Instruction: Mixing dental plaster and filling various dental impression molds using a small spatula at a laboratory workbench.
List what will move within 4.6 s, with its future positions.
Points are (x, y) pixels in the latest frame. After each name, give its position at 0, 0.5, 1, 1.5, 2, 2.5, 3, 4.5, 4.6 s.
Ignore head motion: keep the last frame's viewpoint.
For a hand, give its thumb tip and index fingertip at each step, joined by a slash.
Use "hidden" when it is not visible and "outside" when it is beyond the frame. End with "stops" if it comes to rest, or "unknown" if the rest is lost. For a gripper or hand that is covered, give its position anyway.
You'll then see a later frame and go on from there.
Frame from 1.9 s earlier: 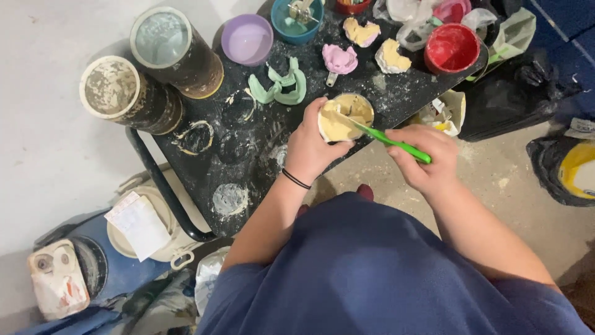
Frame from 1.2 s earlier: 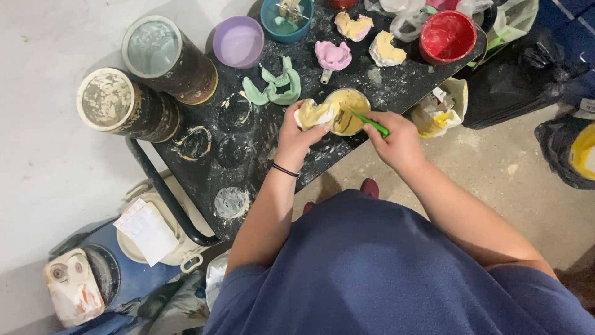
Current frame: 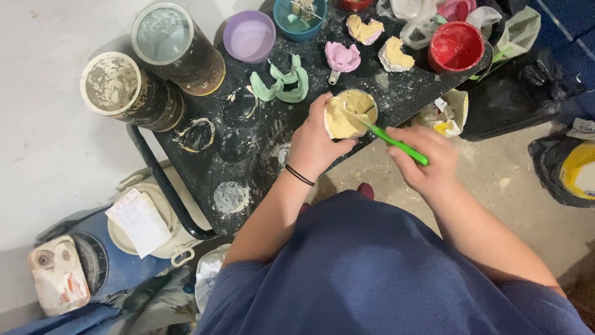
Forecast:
green spatula: (384, 137) (393, 123) (388, 120) (387, 122) (386, 134) (389, 141) (389, 145) (412, 131) (407, 130)
right hand: (383, 150)/(386, 134) (397, 133)/(399, 122) (393, 126)/(394, 117) (396, 126)/(395, 119) (394, 141)/(391, 131) (400, 157)/(398, 144) (400, 158)/(396, 149) (427, 141)/(422, 128) (418, 140)/(414, 129)

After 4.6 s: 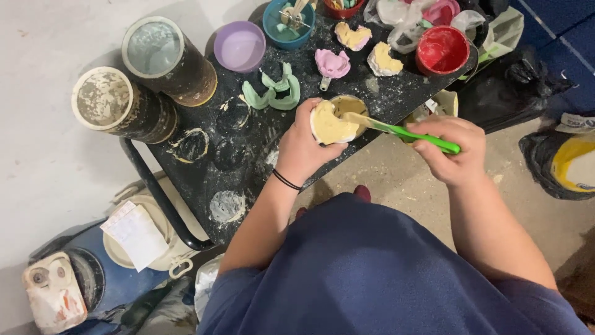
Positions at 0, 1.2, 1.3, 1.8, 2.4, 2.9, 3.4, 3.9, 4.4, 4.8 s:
green spatula: (400, 131) (364, 124) (362, 127) (367, 127) (367, 127) (367, 127) (367, 123) (347, 134) (348, 133) (335, 147)
white dental impression filled with yellow plaster: (332, 125) (309, 109) (304, 105) (287, 112) (322, 63) (329, 57) stops
pink dental impression tray with handle: (332, 64) (332, 64) (332, 64) (332, 61) (366, 88) (372, 89) stops
small mixing cup of yellow plaster: (349, 115) (349, 115) (349, 115) (349, 115) (349, 115) (349, 115) (349, 115) (321, 127) (318, 129) (325, 128)
left hand: (344, 144)/(318, 101) (324, 124)/(291, 85) (322, 117)/(288, 81) (310, 124)/(267, 93) (335, 78)/(305, 49) (336, 75)/(310, 45) (346, 127)/(320, 94) (327, 154)/(302, 108) (328, 161)/(303, 102) (335, 142)/(316, 96)
right hand: (410, 141)/(406, 130) (375, 124)/(371, 120) (373, 120)/(368, 124) (351, 83)/(346, 64) (373, 107)/(377, 97) (380, 114)/(383, 100) (385, 114)/(374, 110) (366, 118)/(356, 124) (365, 145)/(358, 132) (367, 162)/(348, 148)

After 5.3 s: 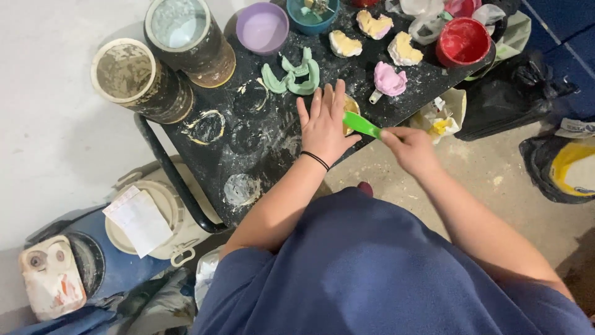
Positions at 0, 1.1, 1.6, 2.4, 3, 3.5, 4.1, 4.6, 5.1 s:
green spatula: (364, 126) (366, 129) (367, 111) (385, 119) (332, 163) (306, 145) (316, 157) (353, 123) (355, 113)
dark plaster canister with cream rim: (140, 81) (140, 81) (140, 81) (150, 105) (289, 160) (288, 156) (288, 156) (283, 147) (281, 146)
left hand: (358, 139)/(339, 82) (268, 130)/(334, 100) (243, 147)/(262, 116) (165, 144)/(146, 138) (307, 196)/(299, 180) (323, 185)/(309, 174) (322, 186)/(311, 174) (315, 172)/(300, 160) (313, 174)/(296, 162)
right hand: (380, 133)/(380, 130) (377, 145)/(379, 132) (378, 131)/(380, 118) (397, 138)/(400, 120) (351, 165)/(345, 156) (312, 157)/(311, 151) (330, 150)/(325, 147) (382, 117)/(373, 116) (384, 130)/(375, 119)

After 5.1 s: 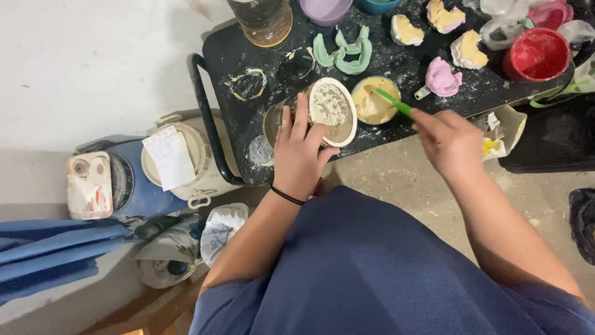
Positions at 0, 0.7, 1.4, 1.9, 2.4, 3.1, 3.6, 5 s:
green spatula: (395, 102) (342, 144) (359, 130) (394, 106) (342, 121) (348, 145) (386, 112) (348, 148)
dark plaster canister with cream rim: (312, 116) (318, 130) (318, 126) (313, 113) (316, 125) (321, 130) (314, 119) (318, 131)
left hand: (335, 150)/(321, 134) (345, 168)/(337, 153) (346, 159)/(337, 142) (335, 143)/(319, 128) (343, 159)/(333, 143) (351, 166)/(345, 152) (340, 149)/(328, 132) (350, 155)/(345, 155)
right hand: (420, 126)/(413, 113) (345, 146)/(340, 138) (376, 128)/(372, 122) (409, 120)/(406, 108) (361, 133)/(355, 126) (352, 145)/(348, 142) (414, 113)/(407, 107) (349, 148)/(343, 143)

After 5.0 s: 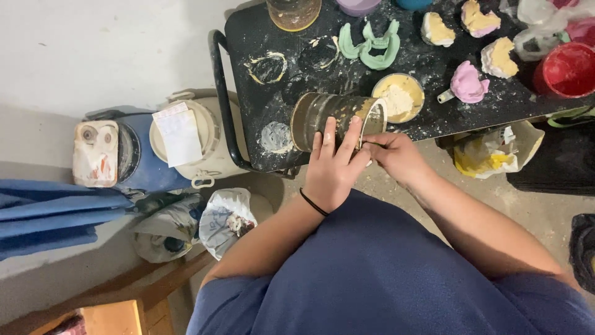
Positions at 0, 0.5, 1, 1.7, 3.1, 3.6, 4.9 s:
green spatula: (364, 144) (390, 118) (416, 100) hidden (421, 98) (419, 105) (386, 106)
small mixing cup of yellow plaster: (398, 98) (398, 98) (398, 98) (398, 98) (398, 98) (398, 98) (368, 100)
dark plaster canister with cream rim: (338, 123) (335, 116) (329, 105) (336, 123) (328, 113) (308, 114) outside
left hand: (368, 151)/(363, 150) (360, 148)/(351, 135) (351, 138)/(337, 120) (363, 163)/(359, 147) (351, 147)/(340, 133) (316, 149)/(297, 141) (343, 88)/(344, 81)
right hand: (366, 145)/(360, 138) (416, 122)/(411, 116) (440, 122)/(433, 110) (362, 144)/(361, 141) (442, 92)/(432, 84) (435, 78)/(432, 87) (392, 95)/(395, 106)

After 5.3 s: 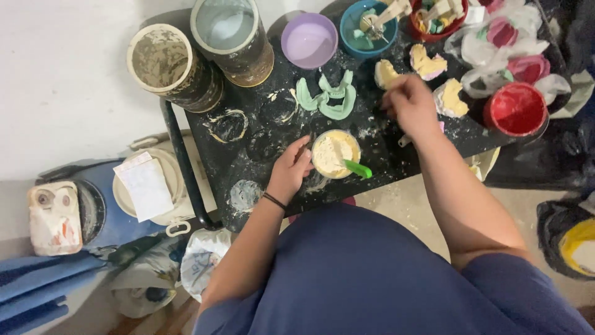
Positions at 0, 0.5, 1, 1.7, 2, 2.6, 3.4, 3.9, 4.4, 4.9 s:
teal bowl: (368, 29) (369, 26) (368, 26) (381, 14) (383, 13) (381, 28) (378, 45) (366, 33) (378, 29) (379, 28)
cream articulator with dental casts: (383, 18) (383, 11) (383, 11) outside outside (396, 8) outside outside (331, 3) outside
left hand: (308, 150)/(307, 138) (282, 176)/(281, 165) (283, 185)/(282, 173) (286, 183)/(284, 172) (291, 178)/(290, 167) (377, 24)/(376, 19) outside outside (319, 2)/(313, 1) outside
right hand: (396, 95)/(390, 86) (370, 52)/(378, 45) (368, 55)/(377, 48) (384, 45)/(392, 37) (386, 45)/(396, 38) (380, 54)/(391, 50) (374, 62)/(385, 55) (375, 58)/(383, 50) (386, 56)/(395, 47) (389, 55)/(398, 47)

